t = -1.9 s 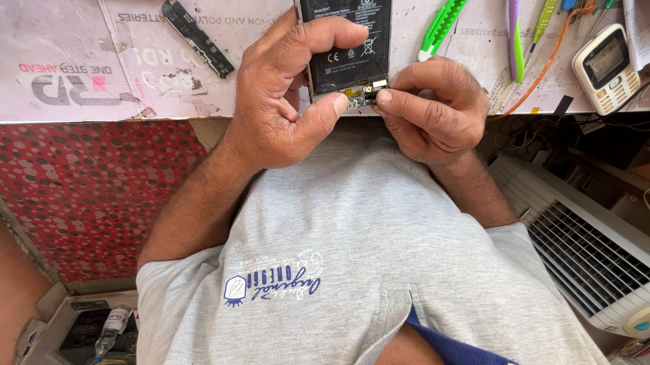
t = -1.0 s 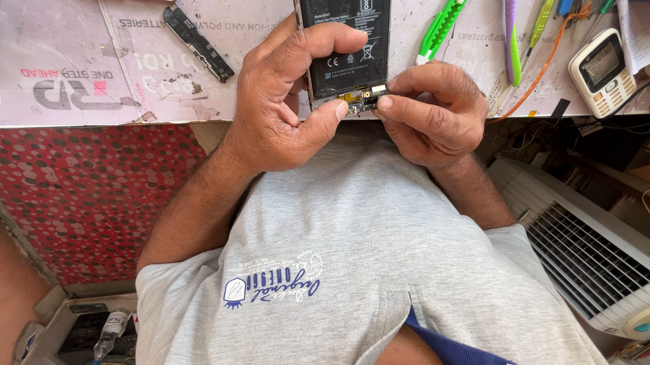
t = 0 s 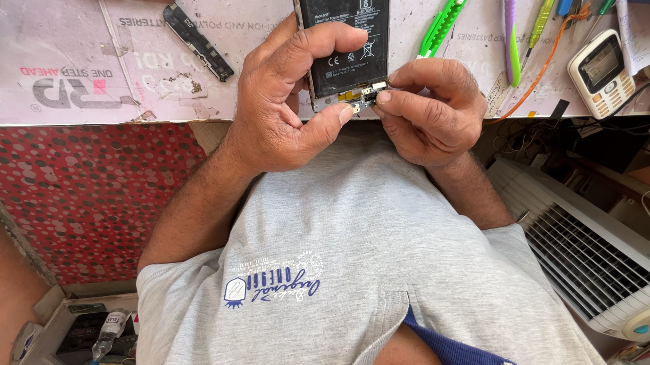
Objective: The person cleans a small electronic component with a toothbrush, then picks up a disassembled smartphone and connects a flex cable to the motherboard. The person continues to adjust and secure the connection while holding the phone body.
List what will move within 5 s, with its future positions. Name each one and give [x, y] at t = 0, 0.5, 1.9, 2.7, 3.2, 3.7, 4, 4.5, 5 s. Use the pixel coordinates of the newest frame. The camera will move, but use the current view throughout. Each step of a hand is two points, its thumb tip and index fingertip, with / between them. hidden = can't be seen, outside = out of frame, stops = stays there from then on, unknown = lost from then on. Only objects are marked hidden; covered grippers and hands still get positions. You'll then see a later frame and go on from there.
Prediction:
small charging-port circuit board: [366, 100] [366, 99] [357, 88] [357, 86] [356, 87] [353, 92] stops
left hand: [343, 106]/[350, 45] [343, 105]/[347, 45] [331, 94]/[336, 31] [341, 89]/[339, 32] [342, 88]/[340, 32] [324, 85]/[341, 32] [324, 87]/[342, 34] [340, 87]/[342, 33] [343, 84]/[339, 26]
right hand: [369, 103]/[383, 96] [367, 99]/[387, 89] [369, 87]/[376, 82] [373, 82]/[379, 80] [354, 93]/[369, 78] [353, 92]/[368, 77] [354, 93]/[366, 77] [349, 90]/[366, 78] [357, 92]/[365, 83]

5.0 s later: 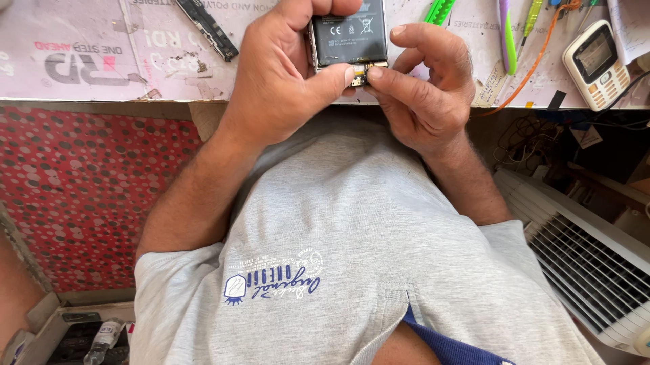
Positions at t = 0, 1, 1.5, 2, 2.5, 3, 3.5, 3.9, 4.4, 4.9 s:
opened smartphone with black battery: [348, 33] [364, 28] [363, 33] [354, 26] [354, 33] [363, 40] [355, 31] [353, 28] [358, 28] [360, 30]
small charging-port circuit board: [361, 79] [390, 100] [402, 110] [389, 112] [389, 127] [392, 129] [401, 100] [396, 99] [386, 110] [378, 108]
left hand: [350, 68]/[348, 9] [352, 98]/[359, 34] [364, 134]/[362, 41] [363, 150]/[358, 48] [359, 179]/[361, 66] [363, 184]/[371, 68] [379, 140]/[364, 51] [377, 132]/[362, 46] [382, 140]/[378, 56] [375, 132]/[373, 60]
right hand: [364, 78]/[373, 67] [398, 118]/[417, 90] [395, 125]/[413, 86] [395, 119]/[404, 92] [397, 134]/[405, 103] [400, 136]/[407, 106] [417, 108]/[414, 81] [412, 105]/[410, 79] [378, 118]/[392, 94] [374, 113]/[390, 92]

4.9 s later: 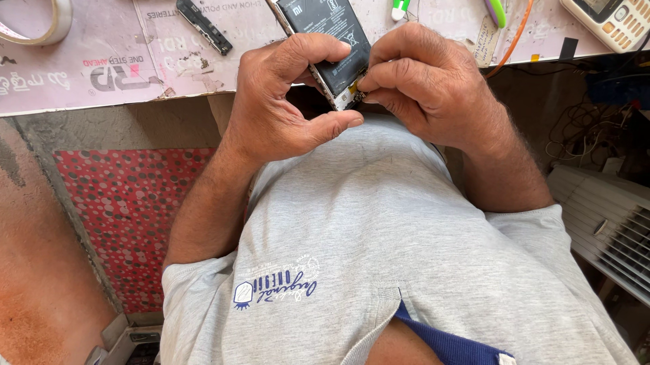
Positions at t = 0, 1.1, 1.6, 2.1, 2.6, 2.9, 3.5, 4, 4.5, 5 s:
opened smartphone with black battery: [327, 32] [333, 44] [328, 29] [318, 12] stops
small charging-port circuit board: [360, 96] [372, 83] [358, 71] [355, 63] [337, 49] [333, 55] [333, 58] [333, 55] [335, 51] [336, 44]
left hand: [359, 118]/[340, 54] [349, 107]/[337, 54] [340, 78]/[333, 32] [335, 84]/[330, 24] [324, 51]/[322, 42] [317, 46]/[313, 55] [309, 51]/[312, 57] [312, 49]/[313, 54] [316, 54]/[318, 50] [317, 57]/[318, 49]
right hand: [358, 103]/[366, 80] [371, 90]/[379, 70] [368, 66]/[364, 50] [369, 66]/[366, 45] [354, 56]/[358, 49] [344, 56]/[363, 39] [340, 65]/[357, 57] [336, 70]/[349, 49] [340, 51]/[351, 43] [339, 52]/[355, 34]

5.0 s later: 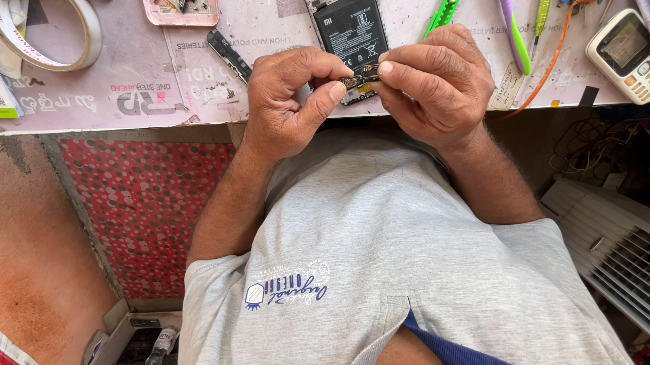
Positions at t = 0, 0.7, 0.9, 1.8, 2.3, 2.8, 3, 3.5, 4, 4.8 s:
opened smartphone with black battery: [349, 31] [349, 31] [349, 31] [349, 31] [349, 31] [349, 31] [349, 31] [349, 31] [349, 31] outside
small charging-port circuit board: [362, 75] [361, 79] [360, 80] [358, 79] [356, 84] [352, 82] [355, 77] [390, 28] hidden hidden
left hand: [342, 86]/[343, 78] [342, 89]/[343, 79] [341, 89]/[344, 80] [344, 85]/[344, 81] [339, 85]/[343, 90] [339, 80]/[339, 88] [335, 76]/[341, 80] [346, 44]/[305, 23] [346, 49]/outside outside
right hand: [364, 81]/[382, 69] [362, 86]/[382, 70] [362, 86]/[381, 74] [359, 85]/[370, 72] [361, 91]/[371, 73] [353, 91]/[366, 72] [358, 80]/[370, 65] [392, 32]/[403, 32] [392, 30]/[401, 26] [393, 45]/[398, 38]

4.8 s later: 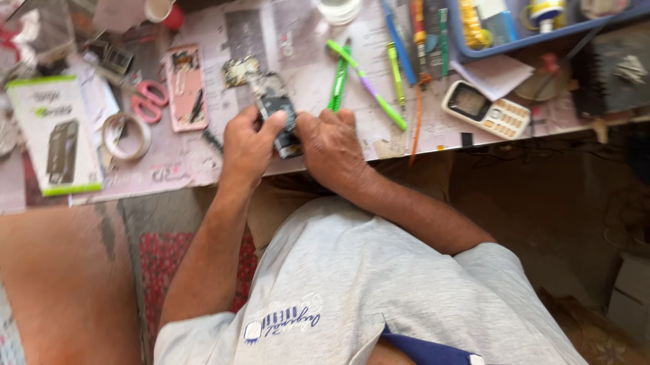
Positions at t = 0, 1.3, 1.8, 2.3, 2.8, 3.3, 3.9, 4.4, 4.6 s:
opened smartphone with black battery: [277, 114] [261, 107] [276, 123] stops
small charging-port circuit board: hidden [308, 137] [312, 150] [317, 153] [314, 156] [316, 152] [312, 149] stops
left hand: [281, 116]/[282, 113] [268, 116]/[250, 86] [284, 136]/[276, 121] [288, 144]/[280, 125] stops
right hand: [301, 132]/[300, 127] [314, 138]/[319, 127] [320, 150]/[323, 136] [323, 152]/[327, 140] [324, 152]/[324, 142] [325, 151]/[329, 141] [325, 145]/[326, 135] stops

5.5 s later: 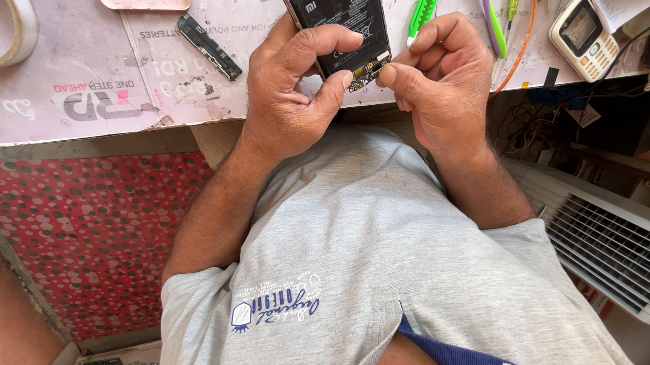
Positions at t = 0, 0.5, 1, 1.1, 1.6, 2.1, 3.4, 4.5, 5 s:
opened smartphone with black battery: [342, 24] [342, 24] [341, 23] [341, 22] [342, 22] [339, 22] [332, 20] [387, 159] [409, 56]
small charging-port circuit board: [366, 76] [368, 75] [367, 74] [366, 74] [368, 70] [372, 65] [369, 62] [421, 95] outside
left hand: [345, 74]/[349, 45] [344, 74]/[348, 45] [344, 78]/[348, 44] [343, 76]/[348, 43] [353, 78]/[348, 37] [354, 75]/[341, 30] [353, 78]/[338, 40] [387, 171]/[399, 121] [412, 56]/[422, 0]
right hand: [392, 68]/[420, 52] [394, 64]/[429, 49] [395, 64]/[428, 50] [394, 63]/[428, 50] [387, 64]/[423, 51] [389, 69]/[400, 26] [374, 67]/[376, 38] [413, 122]/[386, 75] outside

